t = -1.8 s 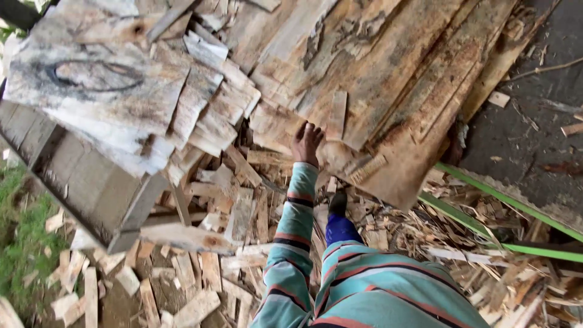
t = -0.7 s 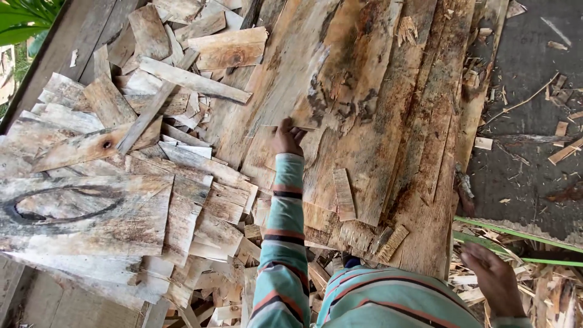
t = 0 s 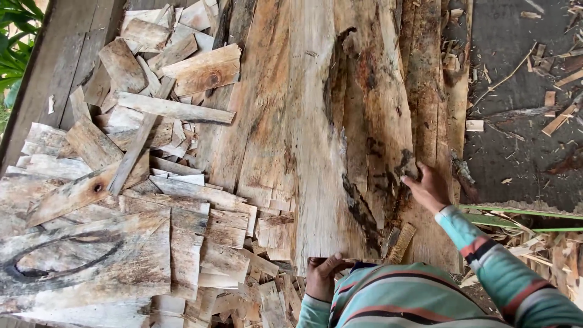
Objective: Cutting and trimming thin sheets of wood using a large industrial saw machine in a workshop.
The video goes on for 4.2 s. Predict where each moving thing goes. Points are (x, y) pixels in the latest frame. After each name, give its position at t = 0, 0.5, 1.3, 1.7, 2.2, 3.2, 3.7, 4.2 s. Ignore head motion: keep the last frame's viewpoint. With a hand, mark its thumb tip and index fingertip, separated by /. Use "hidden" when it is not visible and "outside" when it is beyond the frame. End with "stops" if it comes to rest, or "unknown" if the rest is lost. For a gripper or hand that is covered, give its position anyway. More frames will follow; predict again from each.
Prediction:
forked wood veneer sheet with dark split: (342, 128) (348, 127) (378, 131) (391, 142) (480, 166) outside outside outside
left hand: (334, 253)/(336, 251) (312, 265)/(330, 256) (335, 254)/(321, 240) (348, 266)/(332, 253) (434, 288)/(427, 275) (548, 269)/(533, 256) (564, 258)/(549, 243) (580, 227)/(558, 212)
right hand: (406, 177)/(425, 162) (404, 166)/(413, 158) (438, 174)/(453, 154) (484, 191)/(485, 170) outside outside outside outside

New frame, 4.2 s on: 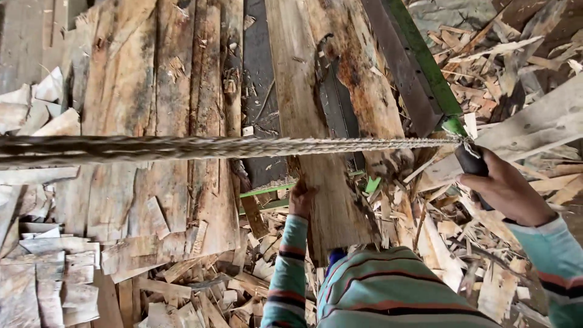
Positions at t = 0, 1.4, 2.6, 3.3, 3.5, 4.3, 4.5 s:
forked wood veneer sheet with dark split: (323, 100) (312, 101) (325, 120) (320, 124) (319, 124) (322, 131) (321, 136)
green cutter blade lever with black handle: (422, 82) (434, 84) (432, 99) stops
left hand: (317, 187)/(313, 179) (305, 187)/(302, 181) (310, 204)/(306, 202) (305, 194)/(302, 187) (302, 191)/(300, 186) stops
right hand: (455, 178)/(463, 162) (448, 163)/(458, 161) (432, 195)/(428, 205) (380, 203)/(381, 198) (383, 202)/(381, 196) (379, 210)/(384, 194) (382, 206)/(383, 194)

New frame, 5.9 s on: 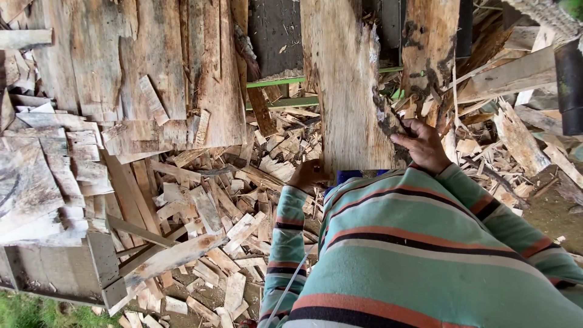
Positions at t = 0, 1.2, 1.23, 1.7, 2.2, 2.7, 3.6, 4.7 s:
forked wood veneer sheet with dark split: (360, 64) (356, 56) (356, 52) (349, 30) (348, 27) (353, 31) (415, 39) (284, 22)
left hand: (328, 175)/(330, 170) (328, 167)/(326, 159) (327, 167)/(324, 159) (320, 127)/(326, 127) (319, 123)/(321, 114) (328, 126)/(329, 117) outside (229, 28)/(234, 34)
right hand: (394, 138)/(397, 127) (389, 132)/(398, 123) (390, 132)/(399, 121) (392, 134)/(386, 129) (415, 119)/(412, 118) (418, 110)/(431, 102) (513, 182)/(520, 167) (505, 140)/(539, 121)

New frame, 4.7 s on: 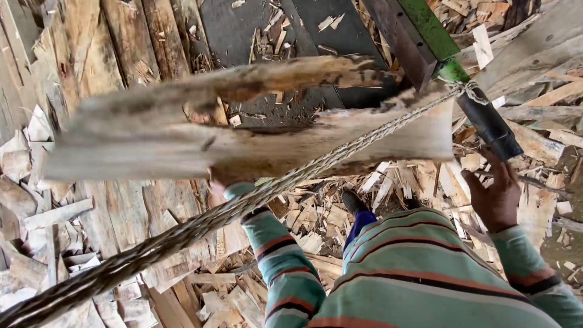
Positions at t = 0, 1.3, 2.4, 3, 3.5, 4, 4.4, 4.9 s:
forked wood veneer sheet with dark split: (251, 132) (260, 135) (258, 143) (247, 138) (268, 167) (232, 129) (271, 89) (298, 100)
green cutter blade lever with black handle: (428, 50) (407, 65) (449, 17) (396, 74) (399, 82) stops
left hand: (209, 153)/(214, 155) (280, 158)/(265, 163) (288, 166)/(271, 157) (288, 164)/(277, 165) (263, 202)/(264, 199) (238, 160)/(235, 158) (217, 90)/(217, 86) (305, 203)/(296, 200)
right hand: (464, 175)/(482, 153) (452, 162)/(462, 144) (514, 129)/(530, 106) (461, 151)/(475, 148) (421, 157)/(418, 151) (398, 180)/(391, 180) (360, 196)/(356, 182) (434, 174)/(441, 170)

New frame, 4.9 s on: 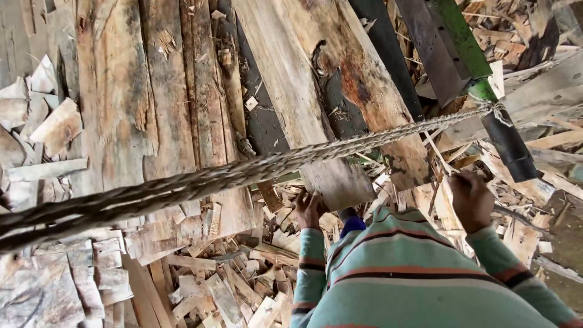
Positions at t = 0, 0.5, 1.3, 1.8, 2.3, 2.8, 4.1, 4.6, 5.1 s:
forked wood veneer sheet with dark split: (319, 87) (314, 87) (315, 68) (327, 30) (320, 50) (322, 40) (320, 61) (329, 90) (303, 110)
green cutter blade lever with black handle: (460, 64) (460, 64) (450, 58) (439, 28) (440, 37) (427, 46) (443, 45) (453, 53) (453, 53)
left hand: (310, 191)/(300, 187) (292, 165)/(291, 158) (296, 161)/(298, 159) (301, 116)/(299, 111) (310, 143)/(307, 140) (306, 108)/(299, 103) (306, 163)/(308, 162) (313, 169)/(317, 166) (313, 191)/(306, 184)
right hand: (445, 179)/(451, 176) (416, 158)/(412, 155) (480, 134)/(476, 133) (468, 138)/(475, 129) (469, 153)/(477, 132) (464, 163)/(469, 140) (479, 130)/(463, 137) (430, 174)/(429, 164) (423, 169)/(425, 151)

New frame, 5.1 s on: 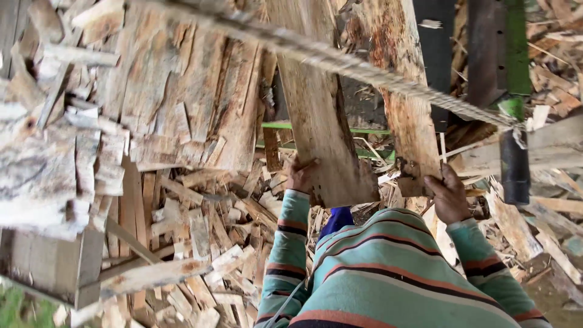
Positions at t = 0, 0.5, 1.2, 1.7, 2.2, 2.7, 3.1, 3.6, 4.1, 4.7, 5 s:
forked wood veneer sheet with dark split: (342, 77) (283, 99) (35, 153) (1, 166) stops
orange-brown veneer sheet with jagged end: (159, 41) (159, 41) (159, 41) (159, 41) (159, 41) (159, 41) (159, 41) (159, 41) (159, 41) outside (122, 12)
left hand: (318, 161)/(313, 153) (297, 175)/(290, 162) (67, 187)/(78, 188) (191, 181)/(192, 178) (215, 140)/(197, 125) (211, 118)/(205, 111) (193, 82)/(202, 80) (193, 54)/(204, 54) (203, 51)/(189, 40) (195, 44)/(193, 46) (190, 62)/(191, 68)
right hand: (426, 178)/(435, 163) (392, 171)/(390, 157) (99, 111)/(94, 90) (233, 166)/(231, 160) (268, 161)/(271, 155) (266, 155)/(270, 149) (269, 150)/(276, 152) (277, 140)/(280, 138) (242, 114)/(247, 109) (220, 103)/(222, 98) (208, 53)/(207, 54)

